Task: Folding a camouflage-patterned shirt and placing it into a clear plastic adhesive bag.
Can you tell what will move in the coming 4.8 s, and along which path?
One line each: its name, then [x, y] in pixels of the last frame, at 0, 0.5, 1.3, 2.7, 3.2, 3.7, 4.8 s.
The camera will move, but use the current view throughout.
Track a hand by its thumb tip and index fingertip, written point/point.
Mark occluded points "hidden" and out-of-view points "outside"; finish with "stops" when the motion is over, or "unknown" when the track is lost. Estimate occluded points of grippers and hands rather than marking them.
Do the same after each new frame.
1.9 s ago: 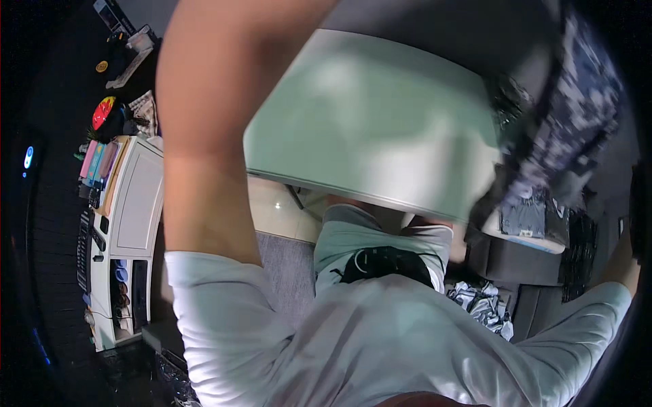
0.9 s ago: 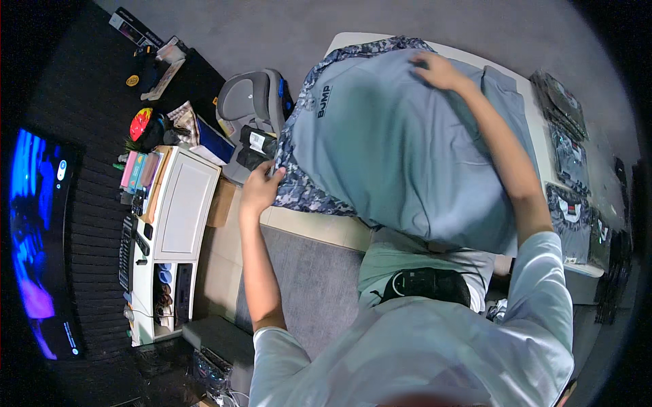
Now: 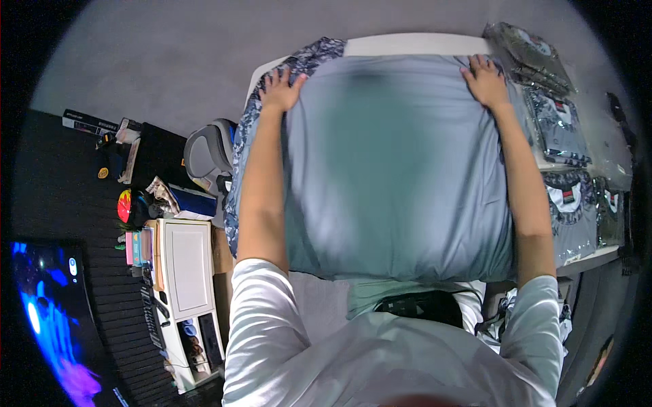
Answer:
gray shirt with camouflage sleeves: [382, 163] [379, 159] [369, 163] [394, 194] [396, 196] [397, 201] [386, 143]
left hand: [306, 76]/[286, 67] [289, 63]/[263, 59] [297, 268]/[269, 268] [192, 288]/[201, 270] [192, 289]/[203, 273] [207, 288]/[217, 272] [259, 202]/[228, 197]
right hand: [462, 70]/[471, 55] [464, 62]/[476, 48] [481, 174]/[484, 144] [538, 257]/[541, 243] [566, 237]/[567, 230] [561, 250]/[562, 241] [537, 178]/[532, 179]

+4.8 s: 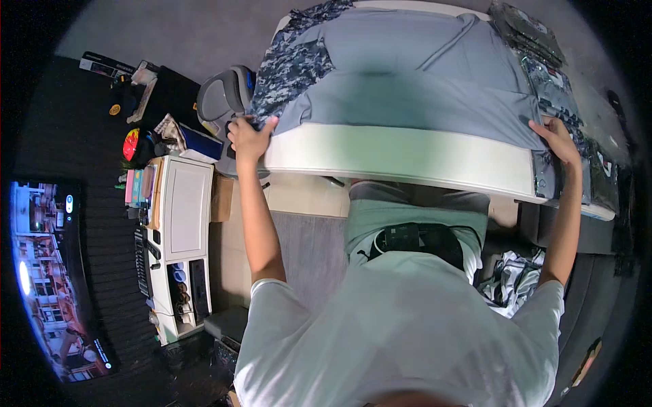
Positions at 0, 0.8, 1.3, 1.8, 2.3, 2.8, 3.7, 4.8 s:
gray shirt with camouflage sleeves: [397, 73] [395, 77] [406, 79] [409, 67] [411, 67] [407, 70] [406, 68] [380, 70]
left hand: [274, 121]/[243, 119] [255, 91]/[246, 93] [296, 62]/[284, 55] [282, 35]/[271, 33] [298, 104]/[296, 96] [262, 121]/[265, 113] [383, 125]/[384, 116] [378, 121]/[381, 116]
right hand: [531, 123]/[528, 127] [533, 107]/[541, 120] [522, 96]/[522, 93] [522, 63]/[532, 74] [520, 64]/[529, 60] [531, 142]/[530, 132] [502, 137]/[503, 129] [513, 68]/[520, 64]

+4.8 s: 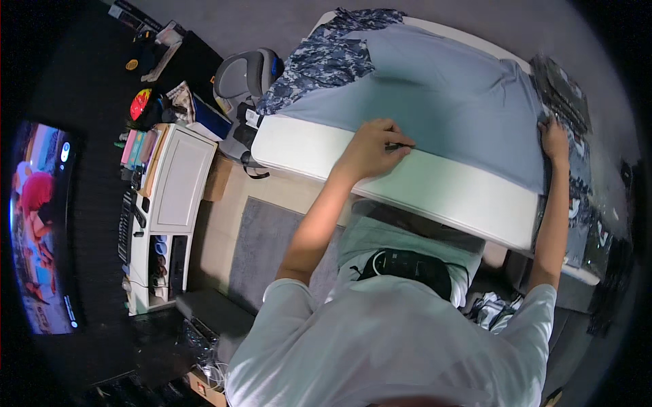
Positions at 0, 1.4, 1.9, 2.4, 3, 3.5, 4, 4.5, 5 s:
left hand: [403, 145]/[407, 141] [304, 45]/[299, 46] [324, 24]/[316, 21] [307, 22]/[309, 13] [264, 99]/[262, 99] [258, 116]/[262, 111] [282, 72]/[281, 73] [297, 63]/[293, 70] [291, 64]/[290, 59]
right hand: [540, 123]/[547, 120] [371, 33]/[374, 27] [373, 35]/[379, 31] [369, 24]/[368, 18] [413, 87]/[414, 76] [433, 85]/[442, 86] [466, 79]/[476, 86] [354, 63]/[370, 82] [354, 79]/[366, 65]

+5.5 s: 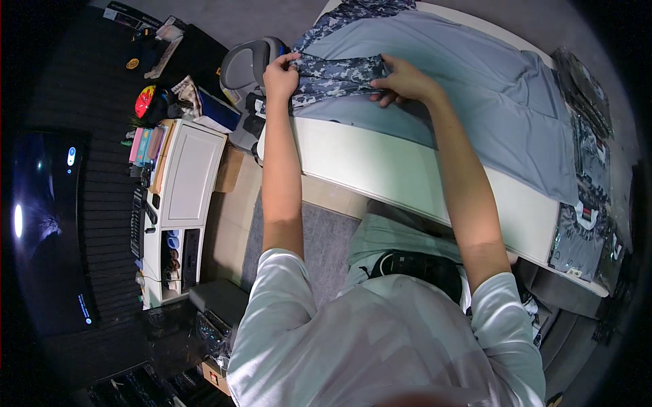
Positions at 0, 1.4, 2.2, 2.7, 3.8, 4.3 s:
left hand: [294, 66]/[295, 56] [304, 78]/[288, 67] [298, 54]/[289, 62] [316, 56]/[308, 53] [312, 51]/[304, 47] [309, 50]/[304, 43]
right hand: [372, 84]/[384, 59] [349, 86]/[361, 57] [345, 99]/[374, 55] [330, 103]/[340, 67] [380, 56]/[382, 47] [374, 58]/[378, 51]

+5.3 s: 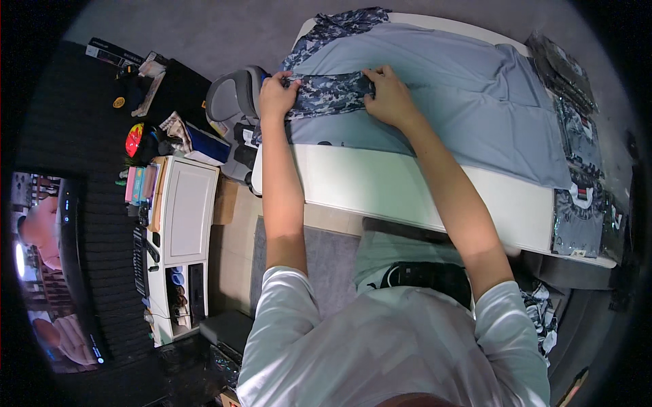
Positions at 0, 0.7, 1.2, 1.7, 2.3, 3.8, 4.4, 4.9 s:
gray shirt with camouflage sleeves: [418, 92] [416, 90] [420, 91] [421, 92] [431, 91] [419, 105] [430, 114] [441, 102]
left hand: [297, 82]/[287, 76] [323, 70]/[314, 70] [317, 63]/[306, 65] [300, 59]/[289, 71] [313, 144]/[314, 138] [302, 67]/[302, 66] [330, 14]/[321, 12] outside
right hand: [368, 96]/[368, 72] [345, 107]/[352, 79] [406, 75]/[420, 79] [492, 82]/[501, 94] [540, 189]/[541, 177] [540, 89]/[535, 77] [540, 66]/[535, 58] [573, 81]/[571, 71]

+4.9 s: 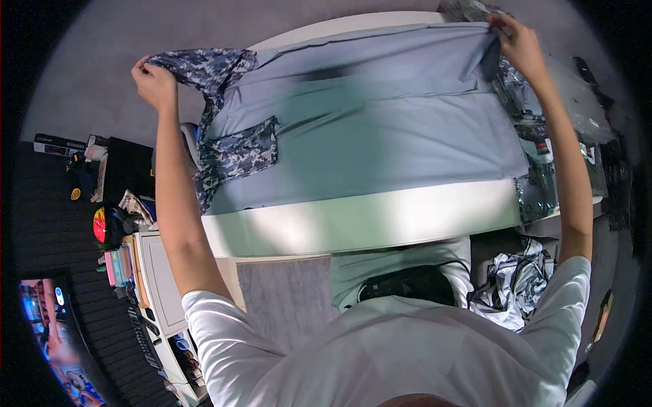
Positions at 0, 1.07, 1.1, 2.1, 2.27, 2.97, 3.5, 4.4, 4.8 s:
gray shirt with camouflage sleeves: [357, 110] [343, 138] [343, 138] [336, 132] [333, 131] [320, 143] [327, 139] [339, 135] [348, 128]
left hand: [147, 64]/[147, 59] [180, 198]/[183, 196] [177, 189]/[178, 187] [192, 151]/[188, 170] [194, 163]/[188, 179] [194, 242]/[202, 250] [229, 260]/[219, 240] [173, 174]/[178, 175] [202, 140]/[192, 145]
right hand: [499, 30]/[494, 20] [507, 143]/[504, 131] [500, 125]/[498, 117] [473, 70]/[488, 74] [473, 73]/[480, 66] [252, 248]/[230, 218] [270, 246]/[254, 226] [257, 202]/[230, 186] [252, 135]/[250, 136]

